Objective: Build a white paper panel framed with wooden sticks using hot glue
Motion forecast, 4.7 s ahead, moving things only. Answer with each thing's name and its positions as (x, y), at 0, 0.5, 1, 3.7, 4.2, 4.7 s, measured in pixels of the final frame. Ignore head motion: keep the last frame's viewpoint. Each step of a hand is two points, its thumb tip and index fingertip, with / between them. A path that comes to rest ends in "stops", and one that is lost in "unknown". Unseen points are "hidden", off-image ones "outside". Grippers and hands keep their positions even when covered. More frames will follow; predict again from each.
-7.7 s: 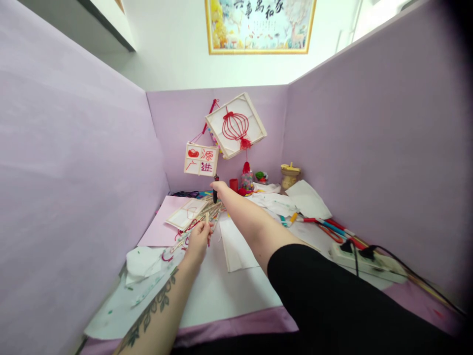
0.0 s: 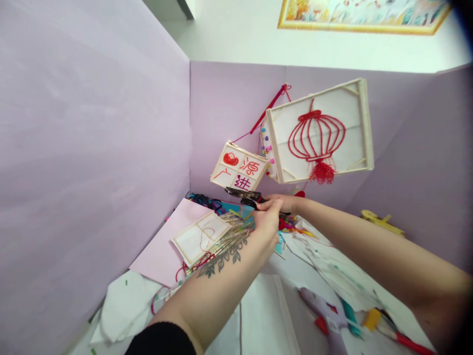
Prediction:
black cutting shears: (251, 198) (249, 196) (249, 229) hidden (204, 208) (206, 207)
thin wooden stick: hidden hidden (257, 239) (154, 256) stops
right hand: (255, 209)/(260, 215) (253, 206)/(259, 211) (261, 243)/(260, 231) unknown

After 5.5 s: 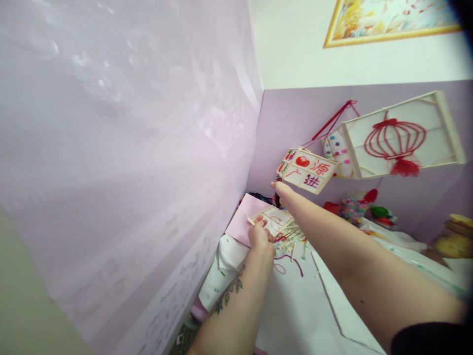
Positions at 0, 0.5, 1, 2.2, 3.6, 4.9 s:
black cutting shears: (278, 192) (268, 197) outside (429, 263) outside outside
thin wooden stick: (252, 222) (252, 223) (272, 217) (320, 247) (379, 275) (346, 272)
lilac hot glue gun: hidden hidden (441, 304) (441, 304) hidden (431, 277)
left hand: (265, 221)/(261, 217) (262, 220)/(260, 219) (278, 217)/(275, 221) (327, 255)/(328, 256) (361, 277)/(355, 288) (340, 278)/(337, 279)
right hand: (271, 183)/(274, 188) (262, 196)/(266, 201) (459, 261)/(443, 264) (397, 263)/(400, 256) (416, 273)/(397, 272) (415, 285)/(428, 297)

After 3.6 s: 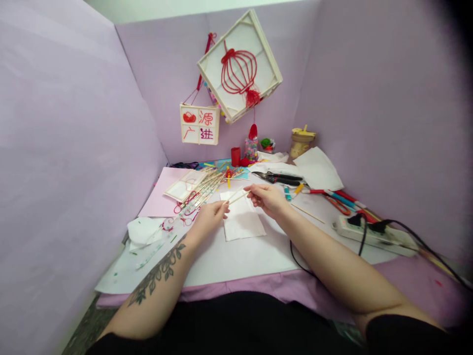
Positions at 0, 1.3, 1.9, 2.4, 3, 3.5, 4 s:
thin wooden stick: (236, 198) (229, 205) (232, 209) (225, 200) (229, 197) (233, 198) (228, 197)
lilac hot glue gun: hidden (269, 183) (256, 193) (267, 182) (270, 202) (267, 205) (263, 204)
left hand: (227, 206)/(230, 213) (224, 211)/(227, 212) (229, 217)/(228, 209) (224, 210)/(222, 211) (221, 204)/(225, 208) (228, 207)/(230, 207) (227, 209)/(227, 210)
right hand: (249, 187)/(246, 191) (263, 192)/(272, 195) (245, 193)/(249, 193) (267, 190)/(264, 192) (273, 214)/(272, 216) (268, 214)/(270, 215) (260, 214)/(261, 215)

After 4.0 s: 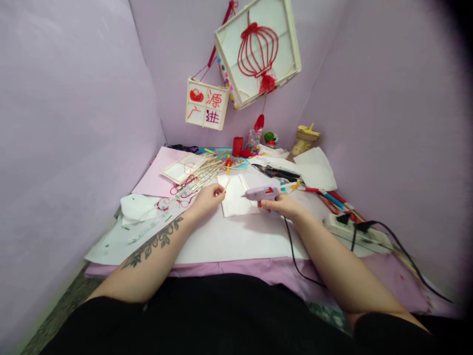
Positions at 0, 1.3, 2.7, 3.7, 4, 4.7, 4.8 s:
thin wooden stick: (227, 183) (229, 194) stops
lilac hot glue gun: (262, 193) (240, 207) (250, 204) (269, 199) (272, 200) stops
right hand: (258, 203)/(258, 204) (239, 218)/(240, 214) (248, 215)/(252, 215) (267, 211)/(268, 208) (270, 211)/(272, 208) (270, 212)/(278, 213) (271, 212)/(280, 214)

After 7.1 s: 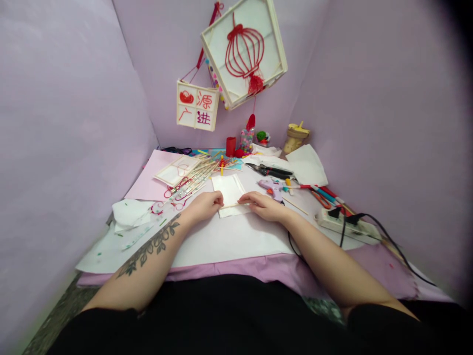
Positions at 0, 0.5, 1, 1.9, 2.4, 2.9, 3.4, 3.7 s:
right hand: (252, 207)/(239, 203) (251, 207)/(240, 204) (249, 205)/(240, 204) (247, 208)/(238, 211) (247, 207)/(238, 210) (248, 208)/(239, 213) (253, 200)/(244, 203) (255, 203)/(247, 208)

